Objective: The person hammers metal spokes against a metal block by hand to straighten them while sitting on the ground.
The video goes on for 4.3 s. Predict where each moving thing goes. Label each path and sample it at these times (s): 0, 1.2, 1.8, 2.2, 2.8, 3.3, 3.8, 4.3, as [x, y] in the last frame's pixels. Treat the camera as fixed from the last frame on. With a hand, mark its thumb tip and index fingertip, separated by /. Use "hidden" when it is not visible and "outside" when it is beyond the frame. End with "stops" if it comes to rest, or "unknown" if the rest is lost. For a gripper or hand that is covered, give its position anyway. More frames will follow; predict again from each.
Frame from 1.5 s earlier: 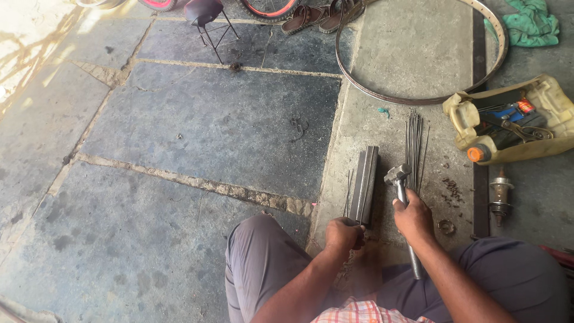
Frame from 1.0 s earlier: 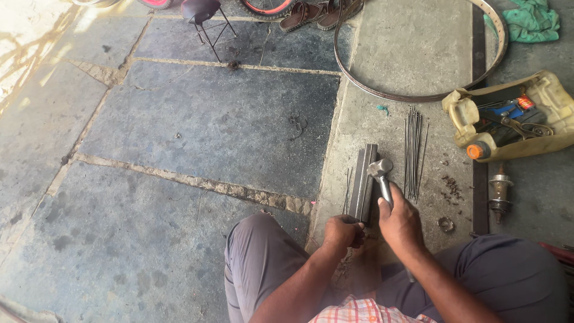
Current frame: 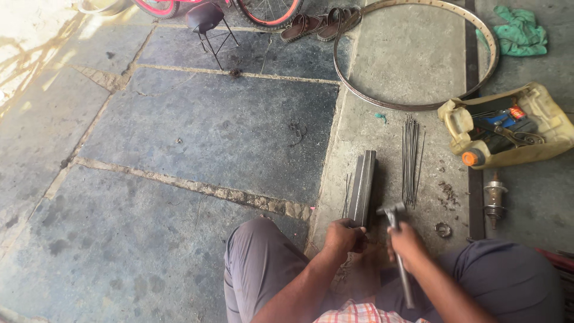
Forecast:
steel hammer: [398, 244] [395, 248] [398, 213] [388, 201] [398, 213] [398, 205] [389, 184] [390, 186]
left hand: [365, 227]/[363, 228] [360, 235]/[359, 242] [360, 232]/[360, 233] [361, 233]/[362, 233] [360, 231]/[362, 233] stops
right hand: [390, 226]/[393, 224] [391, 222]/[407, 217] [389, 206]/[395, 197] [383, 198]/[391, 180] [389, 200]/[396, 192] [388, 198]/[396, 185] [384, 182]/[389, 164] [384, 183]/[389, 165]

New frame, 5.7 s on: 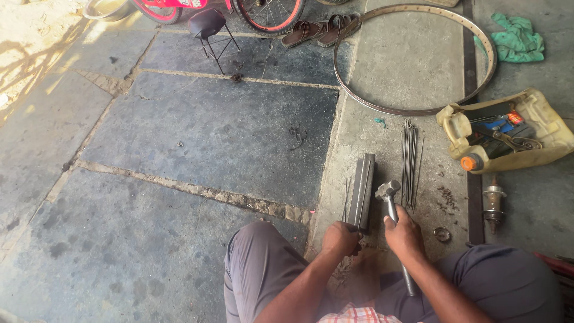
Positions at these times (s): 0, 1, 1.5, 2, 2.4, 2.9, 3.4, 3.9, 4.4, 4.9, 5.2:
steel hammer: [397, 229] [388, 201] [402, 258] [392, 259] [392, 259] [392, 259] [392, 259] [394, 258] [398, 233] [380, 225] [387, 207]
thin metal spoke: [361, 195] [361, 195] [361, 196] [342, 225] hidden hidden hidden hidden hidden hidden hidden
thin metal spoke: [420, 171] [420, 171] [420, 171] [420, 171] [420, 171] [416, 167] [378, 201] [360, 197] stops
left hand: [360, 233]/[361, 234] [360, 238]/[362, 240] [362, 231]/[363, 231] [327, 198]/[325, 197] [329, 231]/[325, 231] [337, 230]/[330, 232] [369, 233]/[365, 233] [357, 235]/[360, 235] stops
right hand: [386, 216]/[394, 204] [380, 200]/[386, 183] [390, 239]/[395, 228] [424, 206]/[424, 201] [414, 187]/[422, 185] [404, 189]/[411, 185] [373, 206]/[372, 207] [383, 229]/[398, 222] [387, 227]/[390, 224] [374, 225]/[383, 210] [379, 206]/[387, 195]

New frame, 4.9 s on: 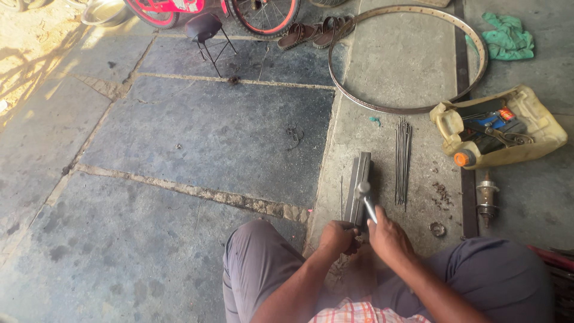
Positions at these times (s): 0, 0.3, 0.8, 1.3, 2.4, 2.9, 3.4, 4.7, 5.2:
steel hammer: [377, 223] [383, 204] [392, 230] [386, 200] [380, 207] [378, 231] [392, 267] [391, 260] [394, 250]
thin metal spoke: [356, 193] [357, 194] [355, 194] [356, 194] [357, 194] [357, 195] [377, 206] [358, 194] [356, 190]
left hand: [356, 231]/[358, 231] [356, 231]/[359, 231] [356, 234]/[357, 232] [355, 234]/[356, 236] [356, 235]/[358, 238] [357, 235]/[358, 237] [376, 237]/[375, 236] [355, 232]/[357, 235] [352, 228]/[355, 231]
right hand: [370, 223]/[379, 207] [375, 204]/[382, 193] [381, 220]/[385, 218] [378, 198]/[385, 189] [374, 207]/[383, 192] [374, 230]/[380, 218] [386, 224]/[391, 217] [378, 239]/[382, 248] [380, 232]/[384, 237]

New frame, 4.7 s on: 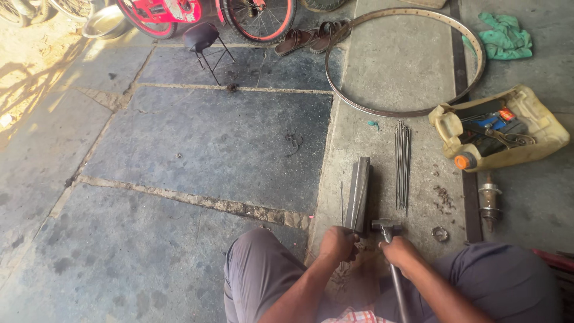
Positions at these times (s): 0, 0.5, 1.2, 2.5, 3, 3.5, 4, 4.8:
steel hammer: [393, 262] [395, 252] [384, 186] [386, 183] [383, 189] [388, 190] [380, 200] [401, 226]
right hand: [380, 241]/[383, 250] [381, 235]/[385, 239] [376, 183]/[382, 170] [379, 179]/[385, 167] [378, 186]/[383, 172] [380, 186]/[385, 177] [376, 196]/[381, 181] [387, 212]/[390, 211]

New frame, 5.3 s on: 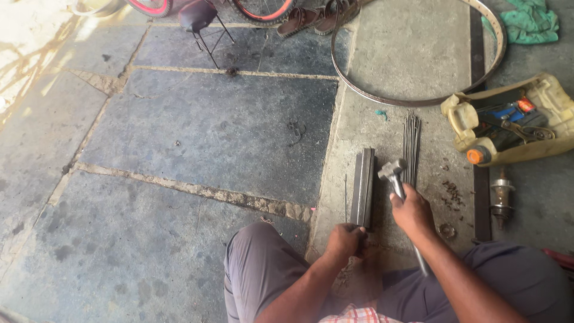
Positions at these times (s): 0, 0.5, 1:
steel hammer: [406, 208] [390, 181] [391, 183]
right hand: [392, 194]/[399, 190] [383, 178]/[387, 163] [384, 180]/[389, 162]

